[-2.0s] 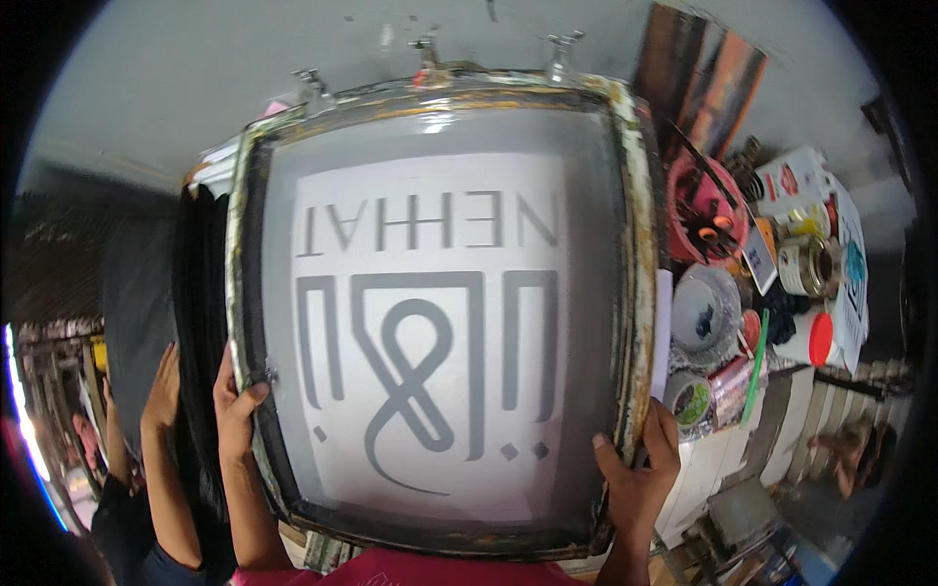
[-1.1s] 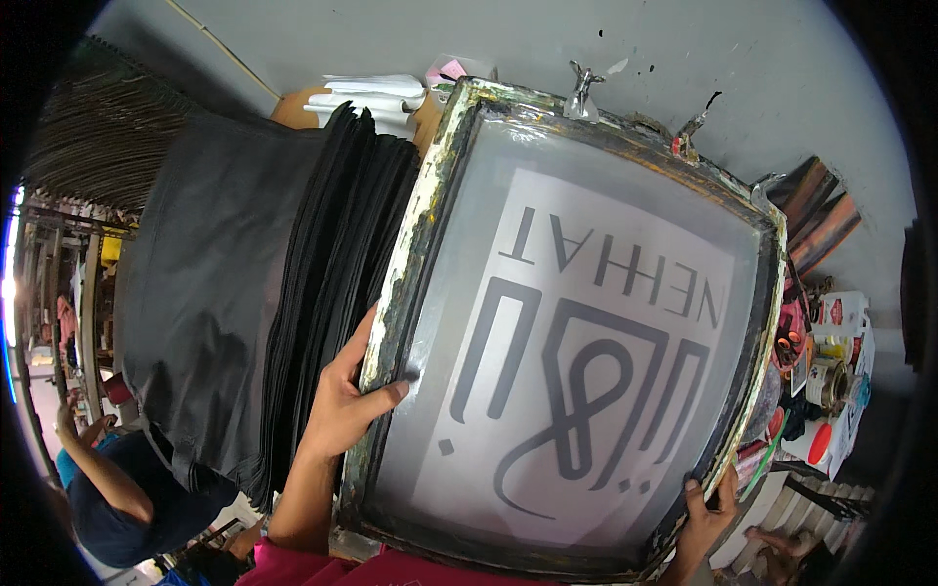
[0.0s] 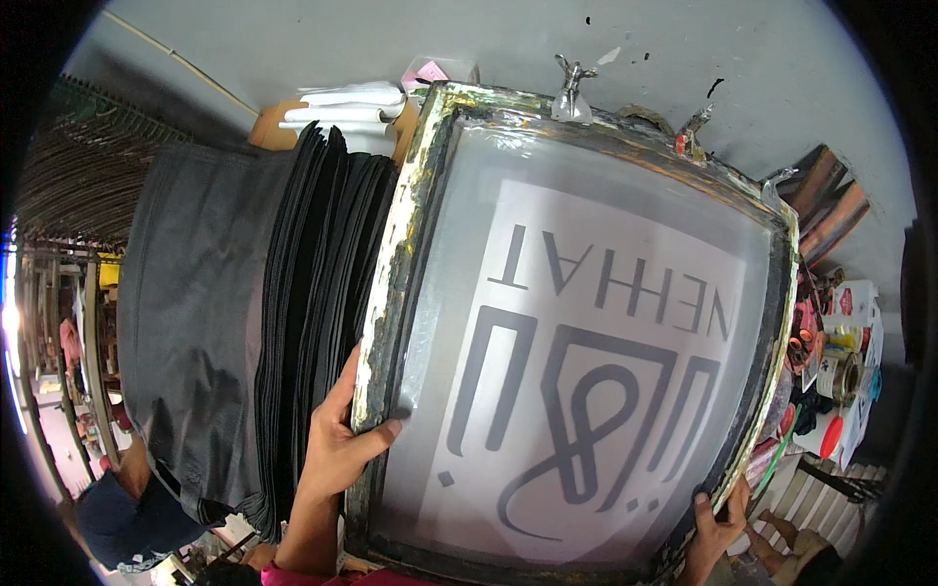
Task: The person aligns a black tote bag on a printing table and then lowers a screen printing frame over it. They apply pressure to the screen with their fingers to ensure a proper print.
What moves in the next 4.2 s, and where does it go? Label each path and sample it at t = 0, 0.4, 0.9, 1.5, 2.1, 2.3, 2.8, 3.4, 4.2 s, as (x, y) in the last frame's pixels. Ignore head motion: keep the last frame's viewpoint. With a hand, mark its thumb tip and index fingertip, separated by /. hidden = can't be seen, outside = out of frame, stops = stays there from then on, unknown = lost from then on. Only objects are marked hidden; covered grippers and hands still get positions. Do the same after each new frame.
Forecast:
screen printing frame with logo: (589, 344) (591, 349) (587, 368) stops
left hand: (393, 429)/(371, 342) (413, 412)/(380, 336) (614, 333)/(582, 254) (600, 314)/(581, 247) (587, 324)/(580, 246) (584, 320)/(571, 246) (577, 299)/(566, 255) (577, 296)/(566, 265) (572, 290)/(565, 261)
right hand: (704, 497)/(732, 467) (699, 494)/(726, 468) (694, 486)/(720, 459) (749, 372)/(765, 359) (801, 216)/(806, 198) (793, 150)/(790, 160) (786, 144)/(788, 147) (750, 155)/(769, 158) (764, 158)/(759, 158)

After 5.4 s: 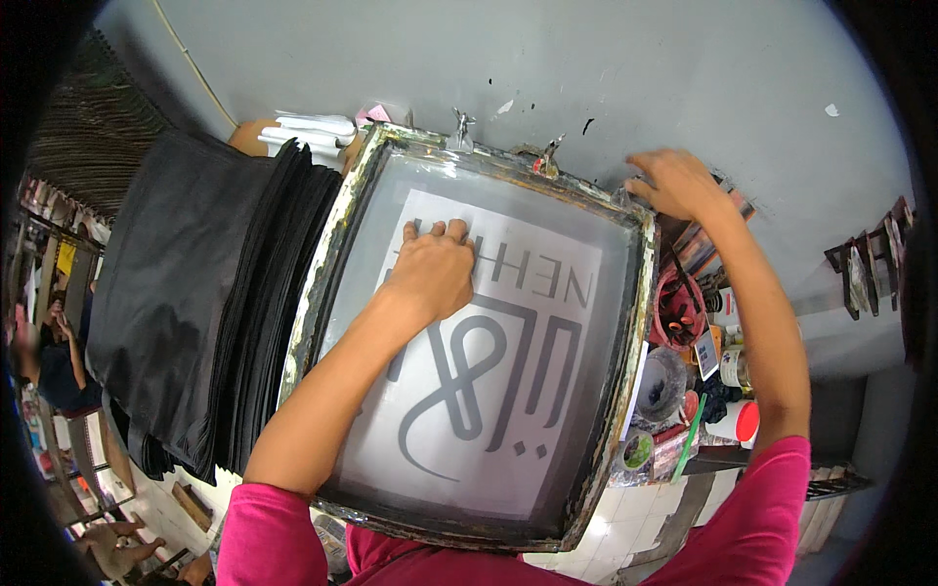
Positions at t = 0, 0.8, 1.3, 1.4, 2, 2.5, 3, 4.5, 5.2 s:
right hand: (625, 172)/(624, 157) (584, 129)/(574, 119) (553, 121)/(567, 144) (556, 132)/(576, 137) (556, 137)/(575, 146) (565, 152)/(561, 137) (566, 153)/(566, 142) (480, 126)/(499, 114) (485, 114)/(496, 114)

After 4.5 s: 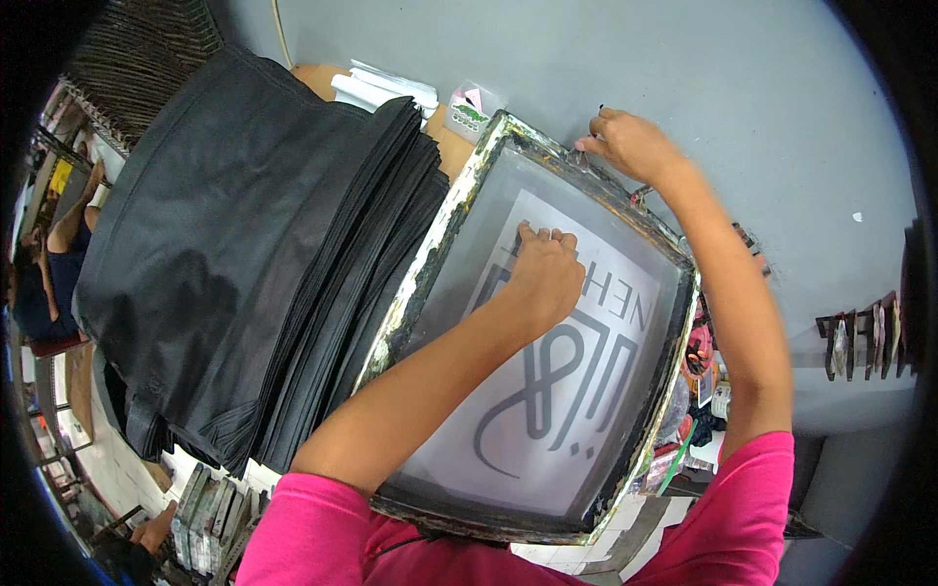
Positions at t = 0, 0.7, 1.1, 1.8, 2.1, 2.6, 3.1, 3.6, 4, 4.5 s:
right hand: (587, 146)/(601, 139) (588, 134)/(591, 135) (595, 147)/(593, 125) (577, 133)/(591, 141) (573, 134)/(589, 143) (578, 131)/(580, 140) (650, 183)/(652, 184) (640, 181)/(650, 189) (603, 133)/(611, 141) (575, 132)/(583, 146)

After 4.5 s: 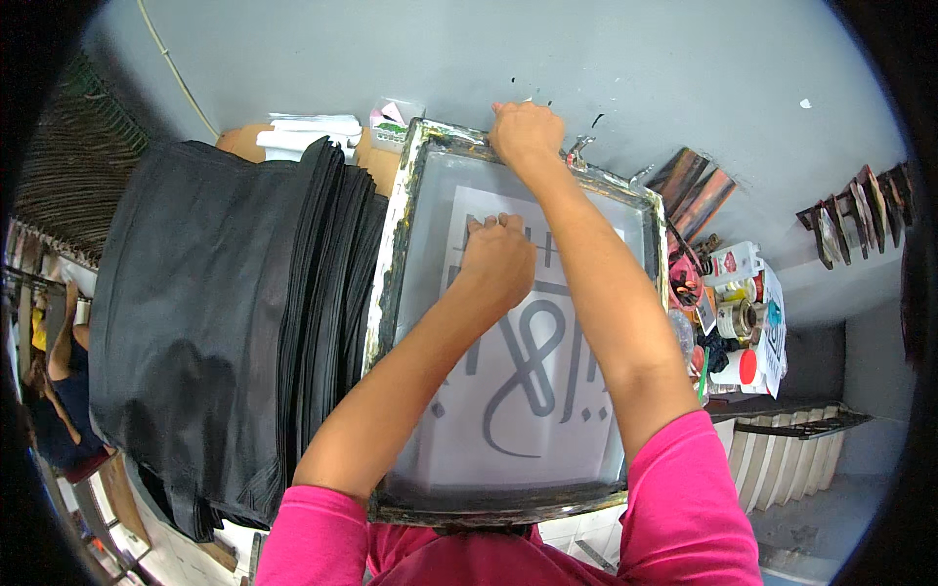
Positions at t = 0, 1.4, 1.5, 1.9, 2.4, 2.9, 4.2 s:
left hand: (518, 258)/(512, 245) (503, 257)/(500, 244) (503, 257)/(499, 244) (498, 261)/(505, 236) (498, 263)/(507, 235) (507, 262)/(506, 234) (526, 268)/(517, 231)
right hand: (496, 112)/(510, 123) (632, 162)/(637, 150) (634, 168)/(638, 159) (643, 169)/(640, 163) (636, 170)/(642, 165) (566, 132)/(578, 133) (504, 107)/(520, 119)

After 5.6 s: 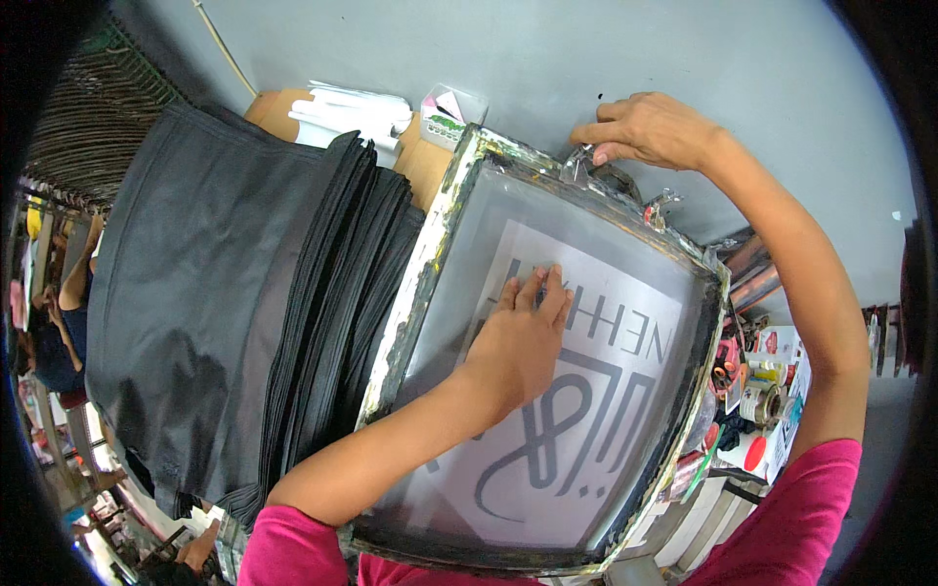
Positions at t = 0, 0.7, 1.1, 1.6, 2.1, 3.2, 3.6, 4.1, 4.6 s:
screen printing frame with logo: (554, 355) (545, 354) (533, 356) (529, 360) (527, 358) (530, 354) (538, 351) (549, 351) (549, 352)
wing screw on red-stained clamp: (665, 198) (662, 193) (660, 190) (650, 188) (650, 182) (661, 187) (659, 185) (669, 197) (669, 197)
right hand: (597, 162)/(582, 136) (587, 152)/(593, 137) (652, 182)/(665, 194) (648, 179)/(657, 189) (719, 236)/(721, 228) (651, 176)/(662, 180) (647, 180)/(663, 188) (586, 151)/(582, 128) (582, 148)/(592, 137)

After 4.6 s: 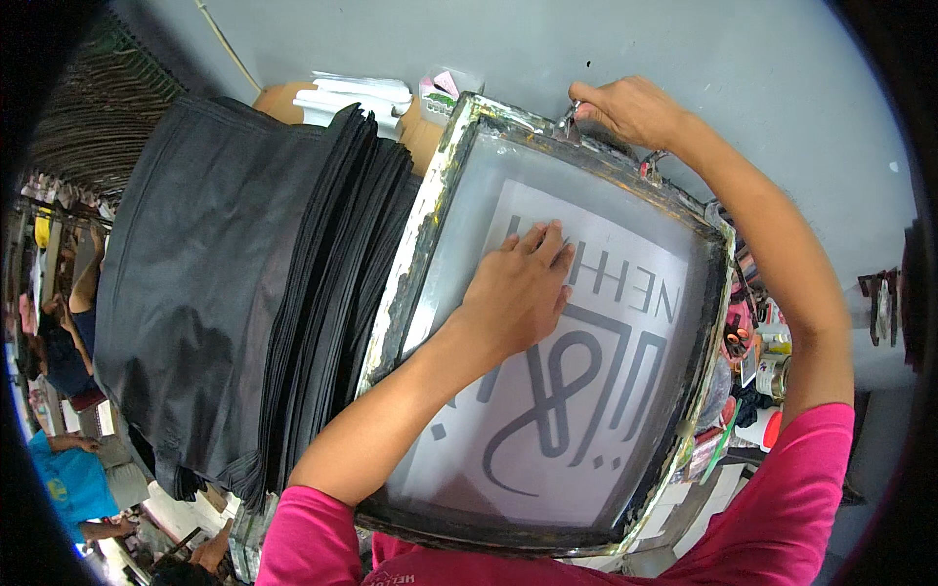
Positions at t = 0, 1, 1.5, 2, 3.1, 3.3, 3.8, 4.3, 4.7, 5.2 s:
screen printing frame with logo: (557, 322) (546, 343) (546, 321) stops
left hand: (561, 286)/(562, 245) (441, 246)/(467, 212) (472, 276)/(502, 225) (467, 285)/(503, 233) (456, 267)/(494, 240) (457, 270)/(493, 241) (471, 266)/(500, 225) (483, 246)/(503, 204) (472, 221)/(486, 183) (468, 198)/(476, 161)
right hand: (574, 112)/(584, 104) (660, 438)/(667, 419) (595, 408)/(623, 358) (515, 310)/(521, 242) (516, 322)/(517, 249) (517, 322)/(518, 249) (519, 322)/(520, 248) (514, 302)/(515, 240) (660, 413)/(684, 382) (548, 544)/(619, 543)

